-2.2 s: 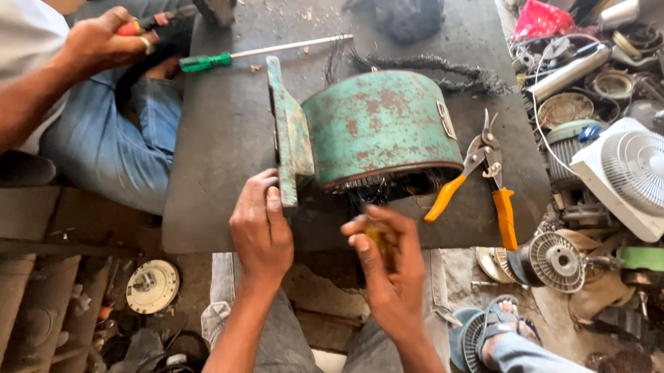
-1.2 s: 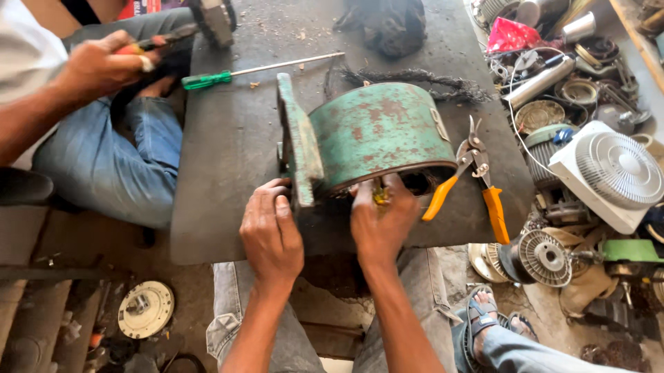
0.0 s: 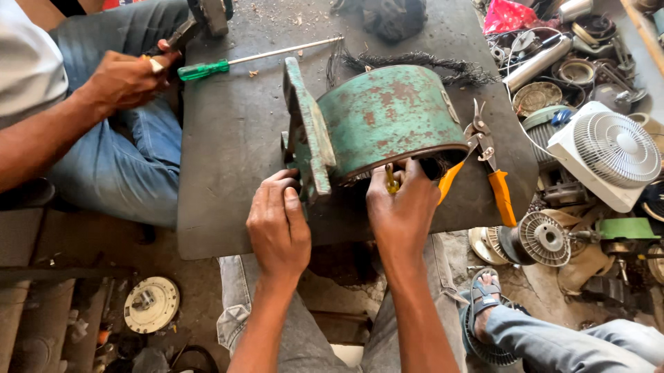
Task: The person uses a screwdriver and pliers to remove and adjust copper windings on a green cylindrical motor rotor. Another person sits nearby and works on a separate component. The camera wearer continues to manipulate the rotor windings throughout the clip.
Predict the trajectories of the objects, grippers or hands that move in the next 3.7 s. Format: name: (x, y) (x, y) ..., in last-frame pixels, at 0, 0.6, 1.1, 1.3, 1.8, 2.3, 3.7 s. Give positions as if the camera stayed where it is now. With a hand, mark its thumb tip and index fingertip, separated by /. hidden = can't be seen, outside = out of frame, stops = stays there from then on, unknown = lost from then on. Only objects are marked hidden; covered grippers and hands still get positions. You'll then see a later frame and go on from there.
small yellow-handled screwdriver: (391, 182) (391, 177) (409, 175) (410, 176) (398, 175) (414, 275) (407, 207)
left hand: (288, 190)/(293, 181) (287, 190)/(292, 181) (286, 187)/(291, 178) (285, 187)/(290, 177) (301, 195)/(297, 177) (299, 195)/(295, 177) (295, 188)/(298, 176)
right hand: (381, 165)/(389, 169) (380, 165)/(386, 169) (388, 157)/(384, 156) (385, 167)/(388, 169) (384, 166)/(383, 170) (380, 259)/(390, 241) (416, 202)/(402, 212)

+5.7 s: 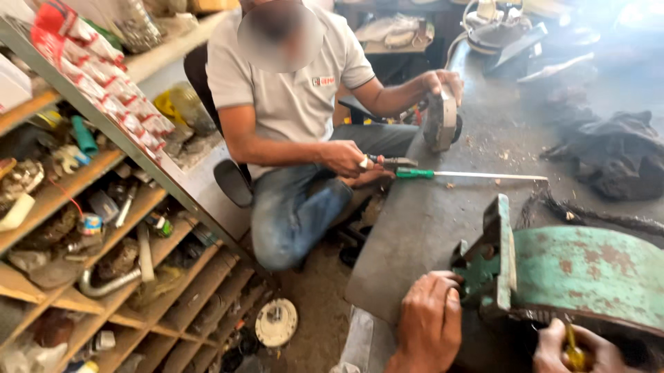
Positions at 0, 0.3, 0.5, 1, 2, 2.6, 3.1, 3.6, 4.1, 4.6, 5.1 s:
green cylindrical motor housing: (581, 275) (587, 291) (580, 287) (594, 289) (553, 289) (556, 277) (553, 272) stops
small yellow-handled screwdriver: (573, 350) (575, 359) (560, 351) (594, 351) (536, 345) outside outside (567, 361) (574, 370) (559, 339) (557, 338)
left hand: (454, 294)/(455, 288) (455, 303)/(458, 294) (455, 304)/(458, 297) (461, 303)/(463, 296) (437, 300)/(442, 291) (442, 294)/(450, 284) (444, 291)/(446, 284) stops
right hand: (554, 330)/(555, 344) (557, 343)/(565, 353) (549, 335)/(562, 345) (571, 332)/(574, 320) (515, 328)/(505, 322) outside (571, 368)/(570, 360) (579, 361)/(552, 353) (556, 346)/(567, 342) (539, 314)/(540, 324) (543, 310)/(545, 315)

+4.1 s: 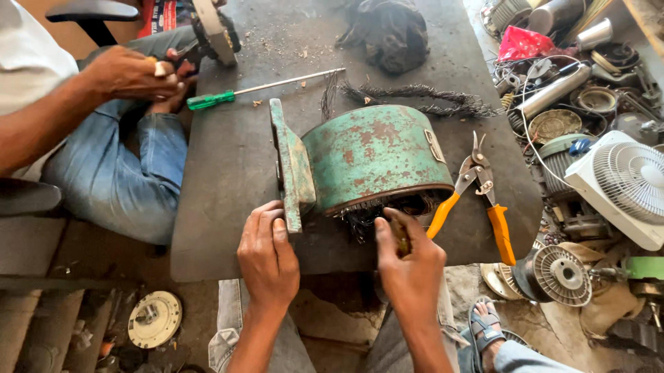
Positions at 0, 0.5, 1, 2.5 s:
small yellow-handled screwdriver: (399, 235) (384, 215) (381, 216) (408, 247)
right hand: (383, 223)/(392, 214) (365, 203)/(370, 210) (366, 198)/(370, 201) (397, 239)/(403, 220)

